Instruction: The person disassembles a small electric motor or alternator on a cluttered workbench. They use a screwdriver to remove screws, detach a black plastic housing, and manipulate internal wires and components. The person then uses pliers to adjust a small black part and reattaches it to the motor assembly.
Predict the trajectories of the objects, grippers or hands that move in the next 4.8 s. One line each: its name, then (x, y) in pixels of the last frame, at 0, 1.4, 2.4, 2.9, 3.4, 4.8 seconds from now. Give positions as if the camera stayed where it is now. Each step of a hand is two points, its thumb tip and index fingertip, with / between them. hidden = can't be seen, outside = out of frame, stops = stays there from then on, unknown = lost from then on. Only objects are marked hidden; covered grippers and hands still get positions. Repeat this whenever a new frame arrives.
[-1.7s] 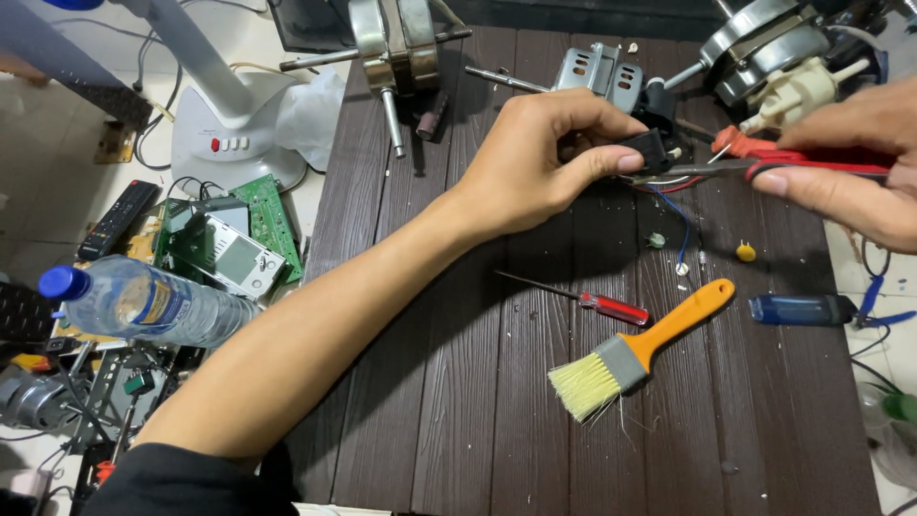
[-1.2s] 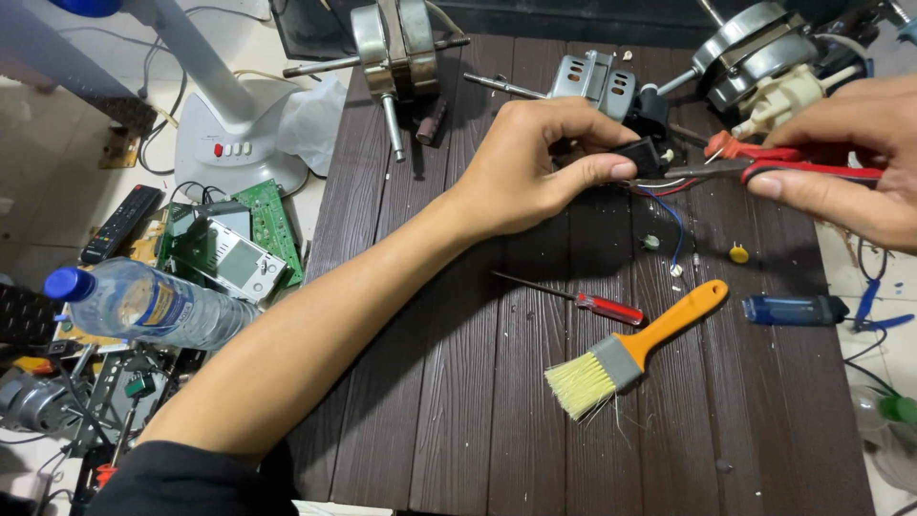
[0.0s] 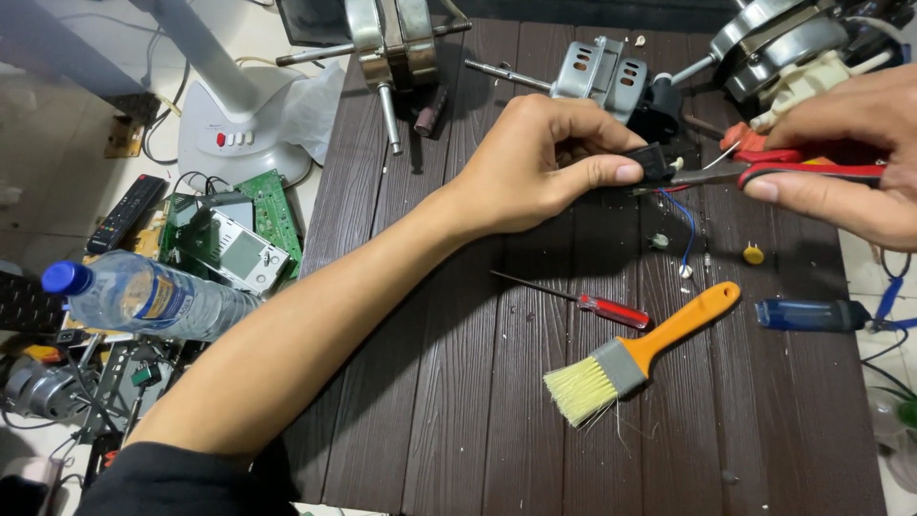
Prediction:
small black capacitor: (649, 163) (649, 150) (638, 126) (585, 63) (582, 60) (571, 62)
red-handled needle-nose pliers: (757, 172) (776, 158) (816, 170) (670, 188) (671, 187) (665, 192)
vented silver motor with black gearbox: (603, 77) (603, 77) (603, 77) (615, 76) (623, 73) (615, 79)
left hand: (641, 172)/(645, 154) (639, 164)/(639, 138) (628, 140)/(628, 121) (584, 75)/(583, 61) (581, 77)/(555, 83) (575, 74)/(558, 74)
right hand: (753, 188)/(760, 167) (775, 183)/(799, 151) (806, 198)/(823, 176) (676, 209)/(688, 181) (673, 206)/(676, 171) (671, 203)/(676, 174)

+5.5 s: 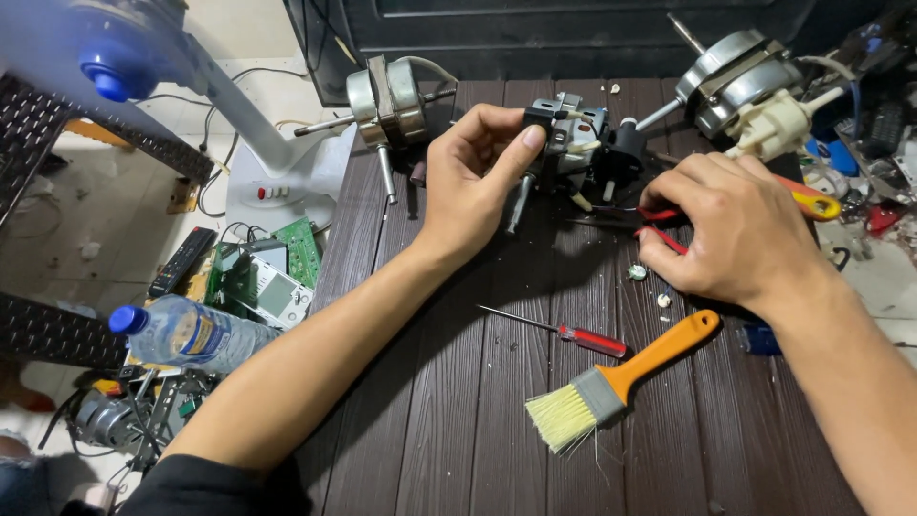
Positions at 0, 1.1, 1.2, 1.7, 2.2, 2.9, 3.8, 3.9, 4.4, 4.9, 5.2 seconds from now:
small black capacitor: (537, 123) (545, 149) (542, 146) (544, 142) (562, 153) (589, 193) (600, 195) (599, 195) (597, 195) (567, 151) (539, 124)
left hand: (537, 135)/(532, 128) (546, 158)/(568, 134) (542, 154)/(561, 131) (542, 152)/(558, 121) (560, 164)/(567, 113) (585, 206)/(582, 179) (610, 216)/(601, 191) (609, 214)/(599, 192) (608, 213)/(600, 190) (578, 171)/(572, 138) (549, 141)/(540, 116)
right hand: (647, 234)/(652, 208) (646, 240)/(653, 209) (644, 240)/(654, 209) (640, 240)/(652, 209) (638, 222)/(657, 197) (612, 209)/(620, 200) (631, 196)/(626, 190) (628, 203)/(626, 190) (625, 208)/(630, 189) (616, 241)/(626, 237) (606, 306)/(606, 280)

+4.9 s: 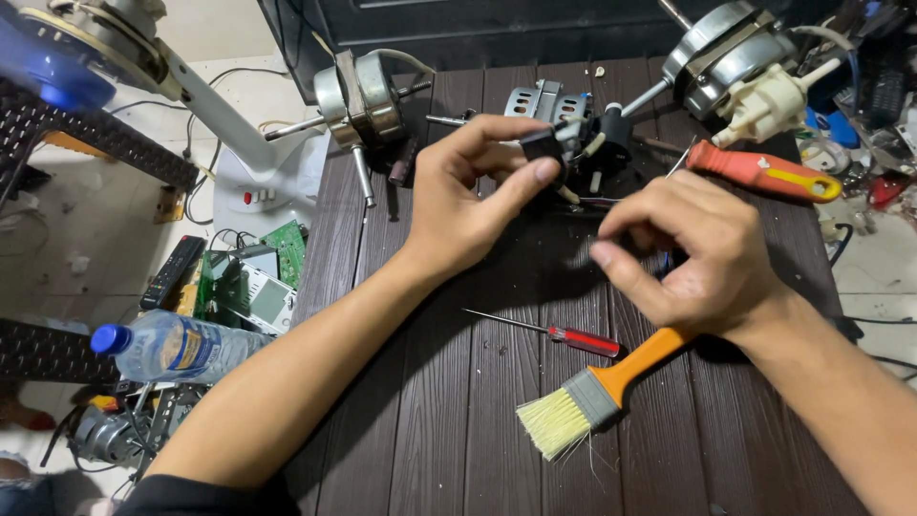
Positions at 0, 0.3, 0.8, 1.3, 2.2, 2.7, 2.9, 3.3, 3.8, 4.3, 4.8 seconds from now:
small black capacitor: (542, 148) (512, 119) (509, 114) (508, 111) (485, 121) (494, 122) (495, 109) (512, 133) (500, 146) stops
left hand: (554, 168)/(546, 133) (523, 137)/(512, 110) (517, 129)/(509, 74) (499, 120)/(518, 69) (471, 143)/(509, 75) (473, 146)/(511, 74) (480, 138)/(502, 61) (518, 152)/(530, 96) (524, 166)/(484, 144) (508, 145)/(490, 138) (520, 156)/(499, 140)
right hand: (599, 240)/(609, 236) (588, 313)/(589, 283) (554, 359)/(579, 313) (571, 331)/(589, 300) (593, 260)/(603, 266) stops

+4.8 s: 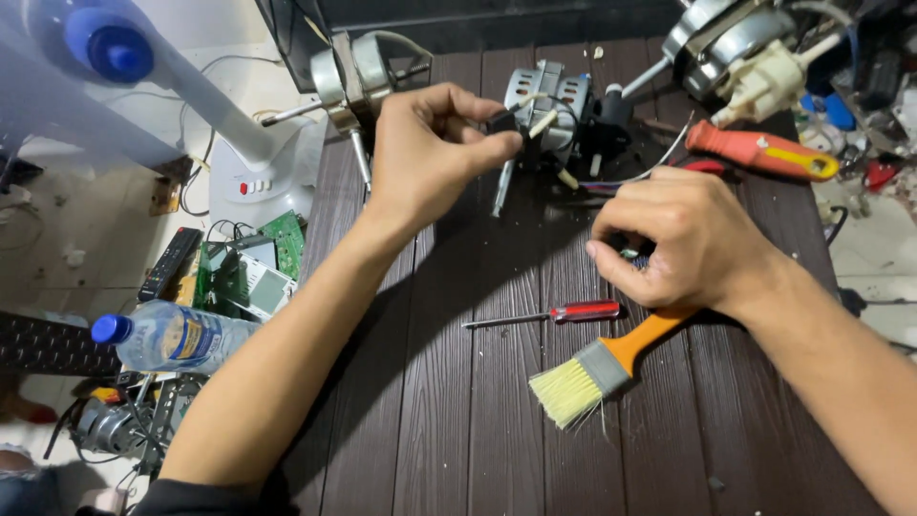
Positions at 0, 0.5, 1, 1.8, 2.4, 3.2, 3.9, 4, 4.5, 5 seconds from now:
small black capacitor: (503, 125) (509, 117) (498, 115) (482, 133) (486, 107) (498, 99) (500, 107) (500, 103) (509, 98) (506, 109)
small red screwdriver: (556, 314) (556, 314) (554, 313) (691, 132) (657, 152) (659, 149) (654, 151) (652, 150) (612, 156) (613, 156)
left hand: (520, 136)/(499, 121) (523, 136)/(510, 111) (512, 130)/(507, 110) (484, 153)/(518, 128) (475, 126)/(511, 97) (489, 115)/(508, 85) (491, 120)/(507, 94) (493, 119)/(508, 93) (498, 111)/(515, 90) (503, 132)/(517, 98)
right hand: (593, 240)/(605, 245) (592, 255)/(602, 246) (554, 310)/(561, 299) (691, 140)/(690, 126) (657, 156)/(664, 136) (658, 151)/(664, 135) (658, 156)/(653, 142) (653, 155)/(641, 145) (623, 169)/(611, 151) (614, 165)/(601, 163)

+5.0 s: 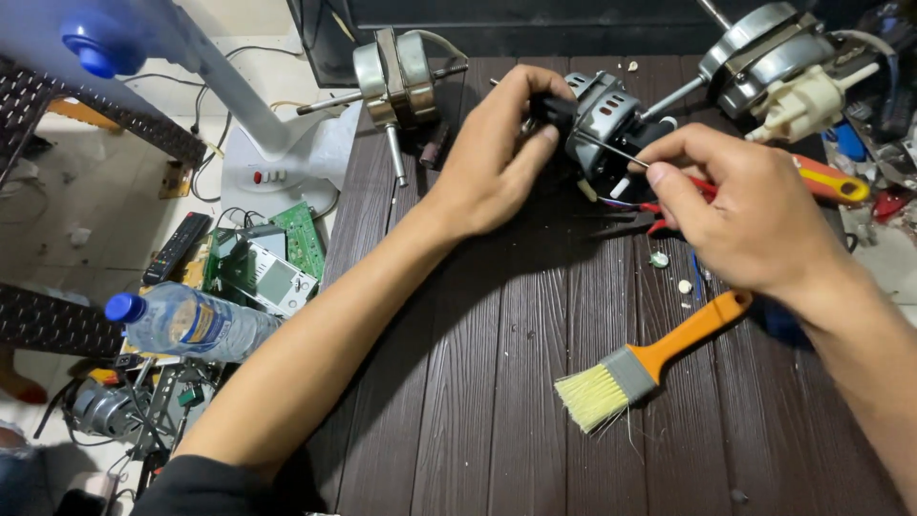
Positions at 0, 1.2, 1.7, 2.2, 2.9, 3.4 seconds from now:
small black capacitor: (553, 112) (535, 150) (527, 140) (533, 142) (536, 147) (540, 155)
small red screwdriver: (648, 166) (603, 157) (657, 146) (646, 163) (679, 184) (678, 180)
vented silver motor with black gearbox: (602, 119) (590, 119) (585, 113) (582, 117) (584, 120) (586, 132)
left hand: (548, 134)/(565, 102) (584, 157)/(554, 75) (590, 151)/(548, 93) (584, 155)/(537, 138) (585, 159)/(541, 140) (584, 170)/(544, 149)
right hand: (653, 174)/(638, 172) (667, 172)/(640, 155) (678, 145)/(677, 128) (661, 161)/(639, 191) (692, 156)/(662, 168) (681, 164)/(672, 159)

